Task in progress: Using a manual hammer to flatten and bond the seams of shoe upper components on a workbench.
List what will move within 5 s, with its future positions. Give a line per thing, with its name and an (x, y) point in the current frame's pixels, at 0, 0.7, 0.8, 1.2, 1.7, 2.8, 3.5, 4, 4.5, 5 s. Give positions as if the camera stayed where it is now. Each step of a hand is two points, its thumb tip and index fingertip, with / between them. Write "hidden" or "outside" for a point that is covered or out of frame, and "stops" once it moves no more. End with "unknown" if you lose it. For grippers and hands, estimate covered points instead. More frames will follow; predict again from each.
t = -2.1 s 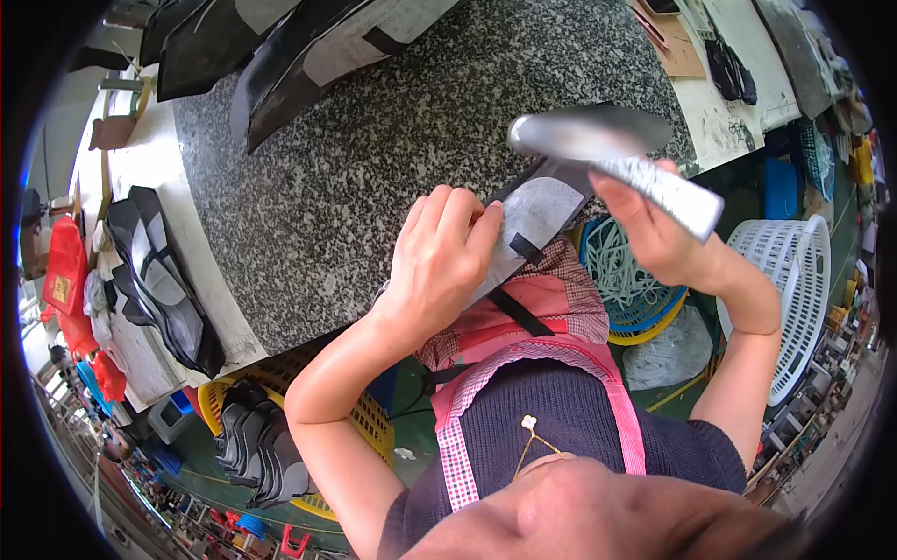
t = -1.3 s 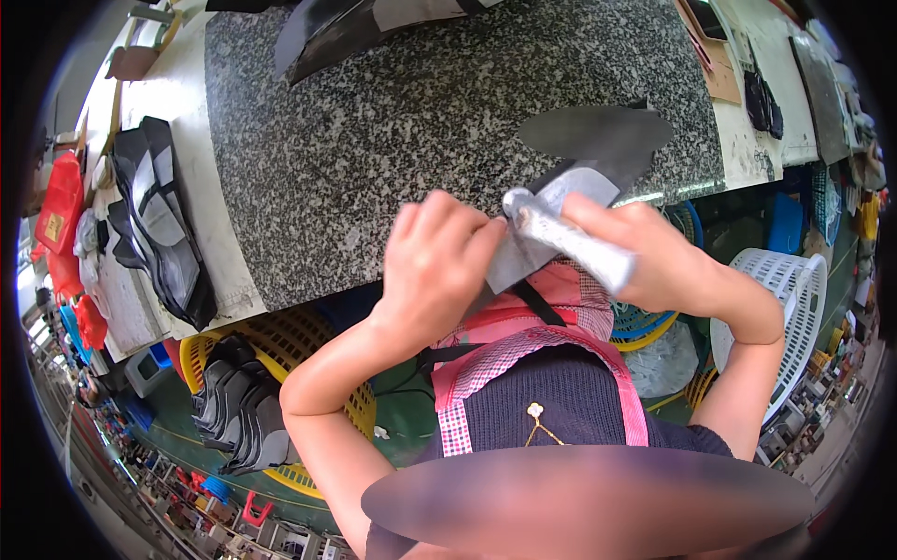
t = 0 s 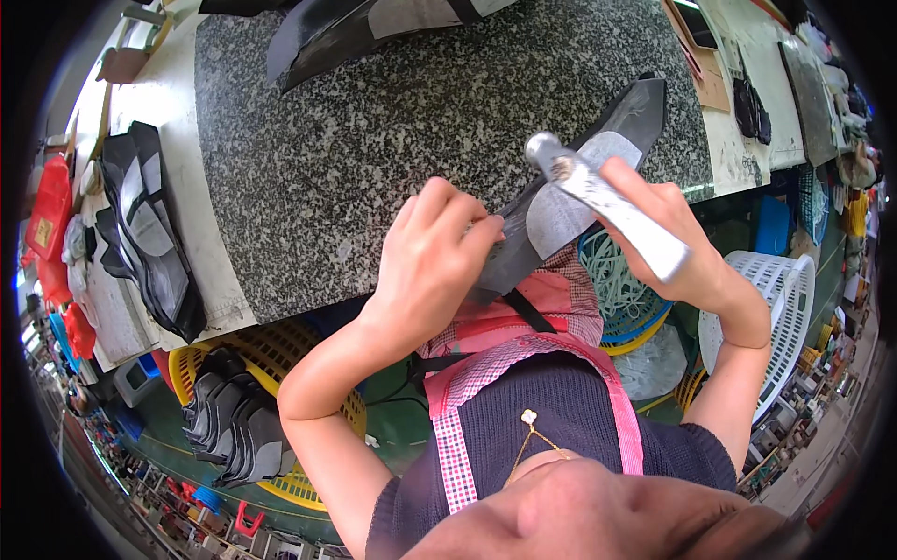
metal hammer with wooden handle: (603, 200) (587, 199) (567, 238) (564, 243) (579, 199) (530, 244) (555, 228) (767, 173) (669, 3) (753, 123)
black and grey shoe upper: (563, 210) (555, 215) (558, 197) (551, 201) (546, 217) (564, 190) (562, 184) (76, 245) (131, 229) (131, 229)
black and grey shoe upper: (413, 17) (413, 17) (413, 17) (413, 17) (413, 17) (413, 17) (413, 17) (413, 17) outside (498, 242)
left hand: (485, 248)/(493, 223) (472, 253)/(477, 232) (473, 251)/(474, 233) (466, 254)/(460, 247) (463, 262)/(460, 246) (507, 291)/(509, 257) (508, 273)/(524, 244) (129, 326)/(104, 322) (456, 37)/outside (553, 267)/(558, 234)
right hand: (595, 224)/(599, 211) (583, 237)/(573, 198) (568, 271)/(556, 232) (573, 275)/(555, 229) (571, 233)/(548, 203) (541, 265)/(532, 238) (566, 244)/(546, 208) (813, 165)/(769, 143) outside (762, 133)/(721, 136)

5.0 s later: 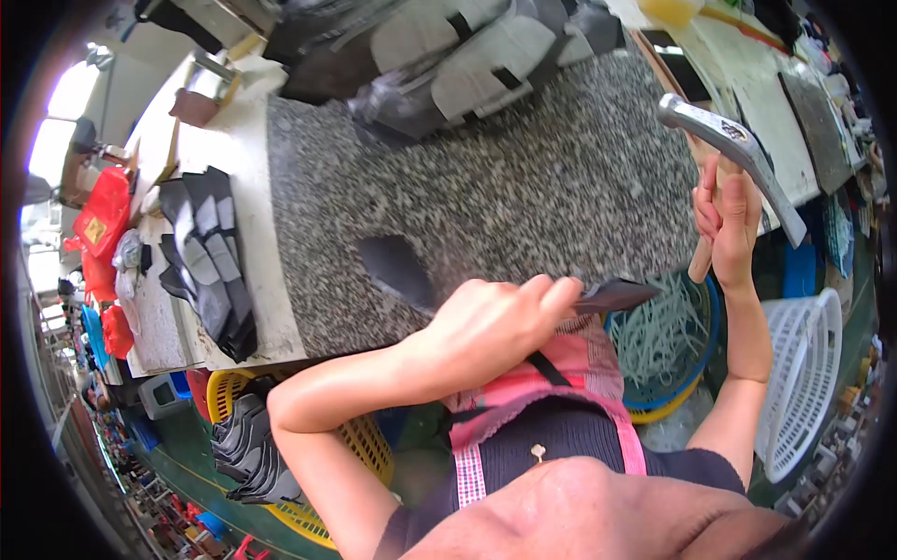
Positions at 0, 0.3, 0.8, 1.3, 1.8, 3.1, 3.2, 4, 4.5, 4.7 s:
metal hammer with wooden handle: (726, 165) (700, 269) (642, 287) (633, 259) (636, 256) (625, 271) (626, 275) (661, 240) (614, 272) (640, 245)
black and grey shoe upper: (512, 301) (543, 346) (513, 316) (513, 316) (510, 316) (520, 325) (518, 327) (554, 286) (557, 294) (557, 293)
left hand: (557, 321)/(561, 293) (577, 322)/(575, 306) (568, 261)/(571, 240) (552, 269)/(572, 250) (553, 267)/(553, 254) (526, 301)/(541, 283) (524, 305)/(544, 283) (549, 265)/(561, 249) (533, 294)/(547, 262) (535, 295)/(546, 267)
right hand: (734, 172)/(701, 185) (681, 288)/(682, 248) (642, 310)/(632, 293) (640, 271)/(633, 254) (628, 289)/(619, 250) (617, 293)/(616, 270) (617, 298)/(616, 274) (636, 269)/(633, 245) (626, 281)/(625, 257) (629, 275)/(626, 247)

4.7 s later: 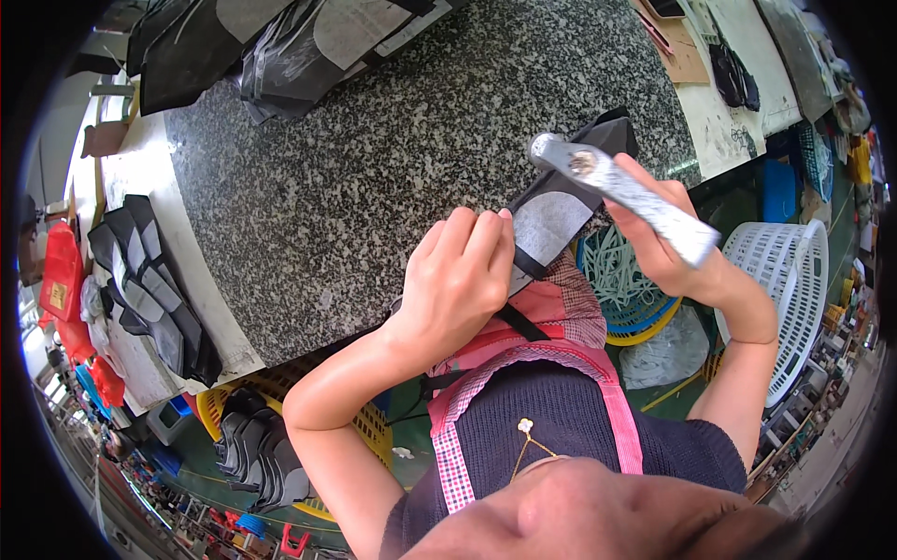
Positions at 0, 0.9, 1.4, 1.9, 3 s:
metal hammer with wooden handle: (619, 190) (535, 276) (565, 228) (603, 199) (539, 278)
black and grey shoe upper: (521, 249) (506, 271) (517, 259) (554, 215) (546, 207)
left hand: (495, 255)/(504, 221) (460, 293)/(464, 268) (474, 282)/(474, 261) (486, 261)/(489, 234) (456, 276)/(444, 262)
right hand: (607, 227)/(602, 194) (553, 287)/(541, 254) (575, 252)/(551, 223) (597, 246)/(583, 199) (556, 293)/(549, 264)

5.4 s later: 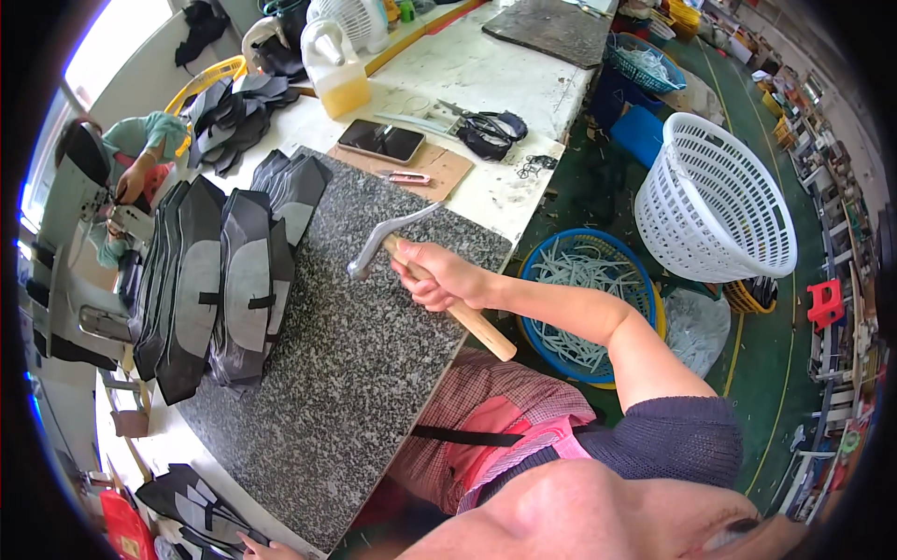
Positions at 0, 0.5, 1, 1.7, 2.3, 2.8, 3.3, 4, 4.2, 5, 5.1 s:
metal hammer with wooden handle: (415, 267) (421, 261) (431, 246) (187, 263) (159, 280) (396, 268) (461, 249) (462, 310) (468, 332) (453, 299) (451, 341)
black and grey shoe upper: (196, 291) (196, 291) (196, 291) (186, 309) (428, 380) (363, 435) (363, 435) (405, 415) (399, 425) (397, 433) (401, 434)
left hand: (271, 540)/(243, 534) (286, 482)/(260, 474) (292, 483)/(286, 470) (200, 326)/(171, 326) (409, 416)/(387, 400) (521, 480)/(505, 468) (633, 492)/(628, 466) (433, 382)/(403, 350) (415, 369)/(399, 352) (407, 375)/(404, 361) (408, 371)/(399, 364)
right hand: (399, 239)/(407, 277) (401, 232)/(406, 261) (411, 221)/(415, 234) (185, 294)/(202, 277) (172, 297)/(186, 267) (366, 277)/(386, 273) (442, 241)/(453, 250) (465, 324)/(451, 322) (480, 352)/(474, 351) (456, 323)/(439, 317) (455, 338)/(452, 334)

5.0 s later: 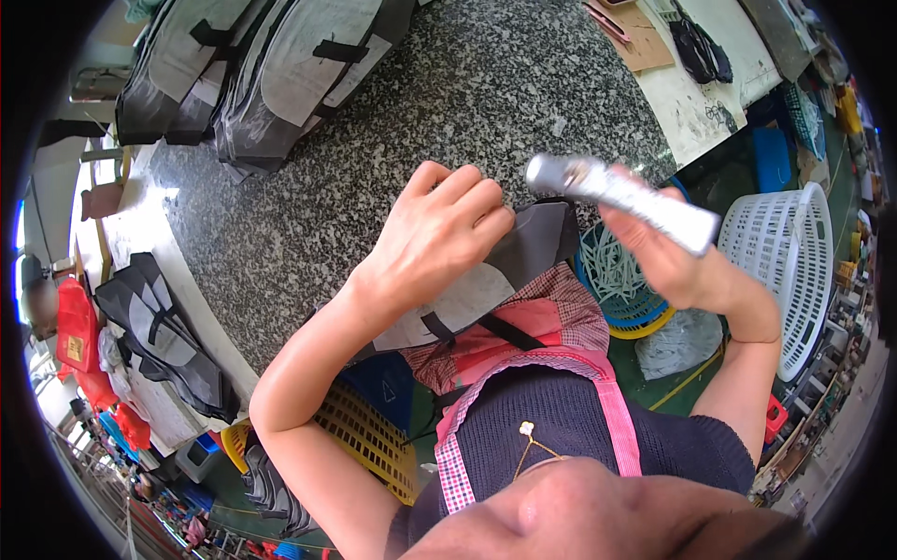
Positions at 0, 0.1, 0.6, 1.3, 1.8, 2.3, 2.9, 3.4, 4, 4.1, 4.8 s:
metal hammer with wooden handle: (619, 197) (578, 237) (605, 204) (589, 222) (551, 266) (544, 274) (588, 195) (573, 243) (593, 225) (550, 281) (570, 212)
black and grey shoe upper: (446, 305) (448, 308) (457, 304) (467, 308) (468, 312) (473, 313) (505, 268) (507, 281) (502, 290) (505, 294) (529, 235)
left hand: (490, 236)/(498, 218) (493, 232)/(489, 219) (487, 260)/(503, 233) (487, 264)/(490, 251) (481, 275)/(483, 263) (463, 297)/(477, 275) (492, 253)/(491, 233) (481, 271)/(492, 239) (471, 298)/(481, 272) (474, 294)/(470, 274) (504, 238)/(498, 224)
right hand: (606, 226)/(586, 202) (589, 239)/(583, 229) (594, 240)/(581, 213) (577, 258)/(560, 228) (570, 282)/(554, 244) (566, 280)/(544, 248) (589, 219)/(576, 181) (583, 258)/(564, 223) (575, 272)/(555, 236) (559, 295)/(549, 262) (582, 226)/(566, 199)

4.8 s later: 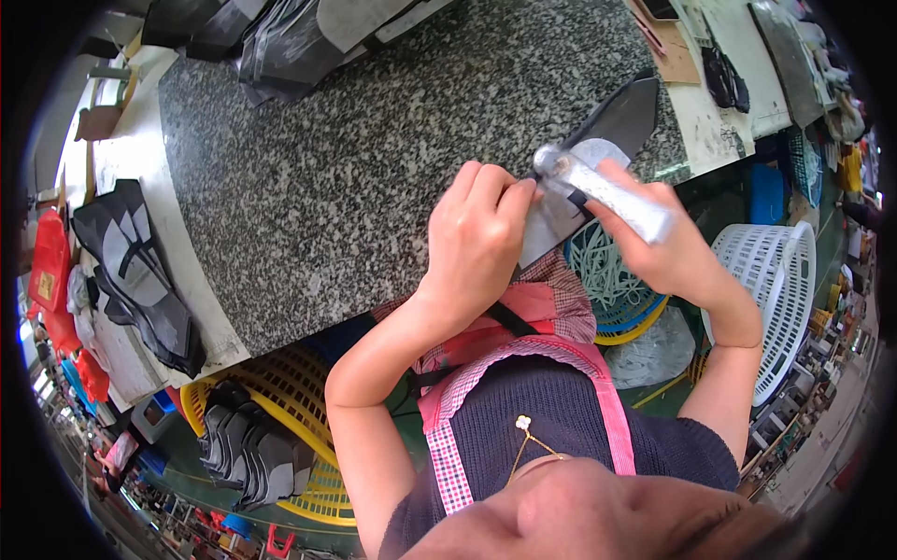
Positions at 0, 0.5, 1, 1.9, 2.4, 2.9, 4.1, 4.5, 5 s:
metal hammer with wooden handle: (600, 190) (597, 181) (609, 208) (584, 220) (593, 222) (551, 255) (529, 254) (780, 167) outside
black and grey shoe upper: (561, 203) (561, 211) (555, 225) (573, 217) (565, 226) (554, 221) (569, 206) (118, 207) (111, 303)
left hand: (528, 207)/(526, 191) (505, 235)/(509, 210) (492, 267)/(501, 236) (488, 249)/(492, 228) (481, 263)/(479, 248) (469, 261)/(467, 254) (524, 294)/(531, 260) (182, 298)/(146, 274) (259, 86)/(243, 68)
right hand: (610, 206)/(597, 178) (602, 218)/(593, 187) (602, 246)/(585, 208) (585, 254)/(581, 223) (586, 254)/(570, 222) (564, 274)/(560, 241) (556, 275)/(534, 242) (800, 134)/(767, 127) outside/(602, 14)

